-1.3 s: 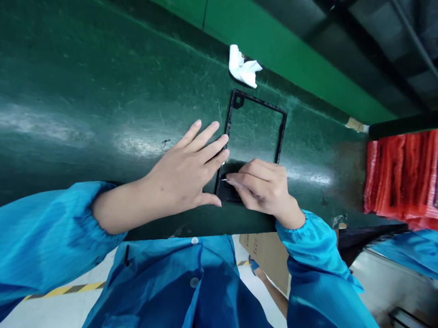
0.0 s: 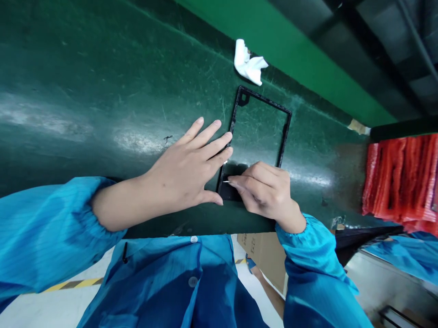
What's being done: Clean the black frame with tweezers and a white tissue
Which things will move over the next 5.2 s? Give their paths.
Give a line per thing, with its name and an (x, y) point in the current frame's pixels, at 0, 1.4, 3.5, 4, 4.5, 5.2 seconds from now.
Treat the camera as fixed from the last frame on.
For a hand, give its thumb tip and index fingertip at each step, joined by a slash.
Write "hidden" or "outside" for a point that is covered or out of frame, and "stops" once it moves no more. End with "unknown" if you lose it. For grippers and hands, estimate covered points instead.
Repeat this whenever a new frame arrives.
right hand: (238, 182)/(230, 181) (243, 184)/(221, 179) (252, 178)/(228, 184) (237, 190)/(230, 180) (237, 183)/(232, 174) (235, 182)/(232, 181)

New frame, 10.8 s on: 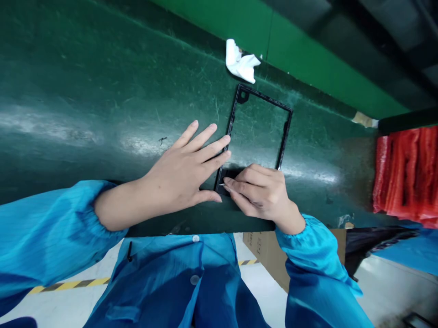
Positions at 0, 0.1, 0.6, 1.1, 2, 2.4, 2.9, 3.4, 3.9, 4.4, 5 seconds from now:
white tissue: (241, 64) (241, 64) (241, 64) (241, 64) (241, 64) (241, 64) (241, 64) (242, 60) (262, 62) (225, 151) (225, 147)
metal tweezers: (227, 185) (225, 189) (226, 187) (230, 181) (251, 162) (269, 152) (253, 124) (260, 56) (303, 54) (262, 146) (253, 159)
left hand: (222, 195)/(235, 157) (220, 194)/(234, 156) (221, 196)/(234, 158) (225, 197)/(235, 160) (224, 185)/(202, 178) (229, 185)/(227, 179) (224, 177)/(225, 172) (226, 180)/(232, 165) (225, 155)/(233, 134) (222, 142)/(226, 142) (223, 145)/(227, 134)
right hand: (230, 188)/(226, 185) (229, 190)/(225, 186) (231, 189)/(225, 185) (232, 184)/(229, 179) (254, 165)/(246, 165) (262, 151)/(260, 144) (248, 125)/(242, 120) (243, 67)/(247, 59) (266, 46)/(263, 76) (234, 149)/(232, 155) (226, 158)/(226, 150)

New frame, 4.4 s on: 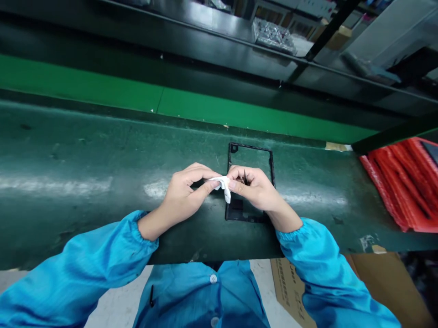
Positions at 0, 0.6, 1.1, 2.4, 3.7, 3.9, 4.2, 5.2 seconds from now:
white tissue: (222, 186) (223, 184) (222, 179) (224, 188) (235, 157) (235, 162) (234, 162) (233, 166)
metal tweezers: (242, 180) (239, 188) (233, 176) hidden hidden hidden hidden hidden
left hand: (220, 181)/(222, 181) (221, 183)/(222, 177) (219, 183)/(218, 165) (225, 186)/(221, 186) (236, 220)/(231, 184) stops
right hand: (225, 185)/(228, 188) (223, 190)/(223, 185) (232, 179)/(226, 178) (226, 182)/(225, 185) (243, 159)/(233, 156) (243, 164)/(233, 161) (244, 164)/(233, 161) (243, 169)/(234, 168)

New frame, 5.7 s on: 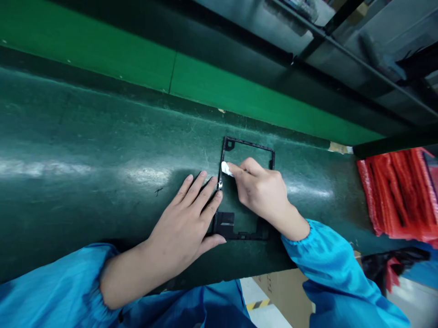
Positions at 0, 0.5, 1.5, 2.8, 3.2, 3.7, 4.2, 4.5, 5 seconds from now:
white tissue: (227, 169) (224, 188) (221, 216) (218, 228) (217, 226) (217, 242) (218, 239) (221, 212) (223, 211)
metal tweezers: hidden hidden hidden hidden hidden hidden (232, 239) (240, 213) (241, 212)
left hand: (225, 235)/(222, 193) (226, 238)/(217, 188) (225, 235)/(220, 186) (222, 243)/(226, 189) (221, 243)/(225, 189) (222, 243)/(225, 189) (223, 243)/(226, 189) (221, 244)/(224, 188) (221, 248)/(228, 195)
right hand: (239, 176)/(227, 167) (238, 198)/(226, 185) (236, 225)/(224, 211) (232, 235)/(220, 227) (233, 233)/(220, 226) (230, 243)/(217, 235) (231, 242)/(217, 236) (234, 213)/(222, 209) (233, 213)/(223, 210)

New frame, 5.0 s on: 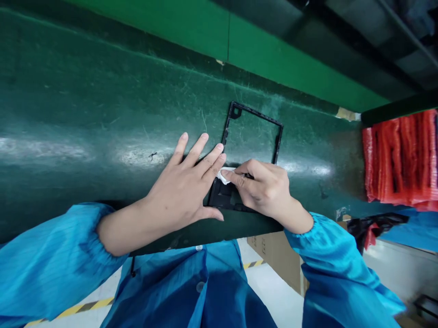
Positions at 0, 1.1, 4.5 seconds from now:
black rectangular plastic frame: (246, 161) (245, 177) hidden
white tissue: (224, 175) (230, 167) (231, 163)
metal tweezers: (244, 175) (249, 167) hidden
left hand: (224, 212)/(230, 160) (212, 211)/(225, 162) unknown
right hand: (236, 177)/(225, 174) (239, 171)/(228, 168) (242, 169)/(227, 157)

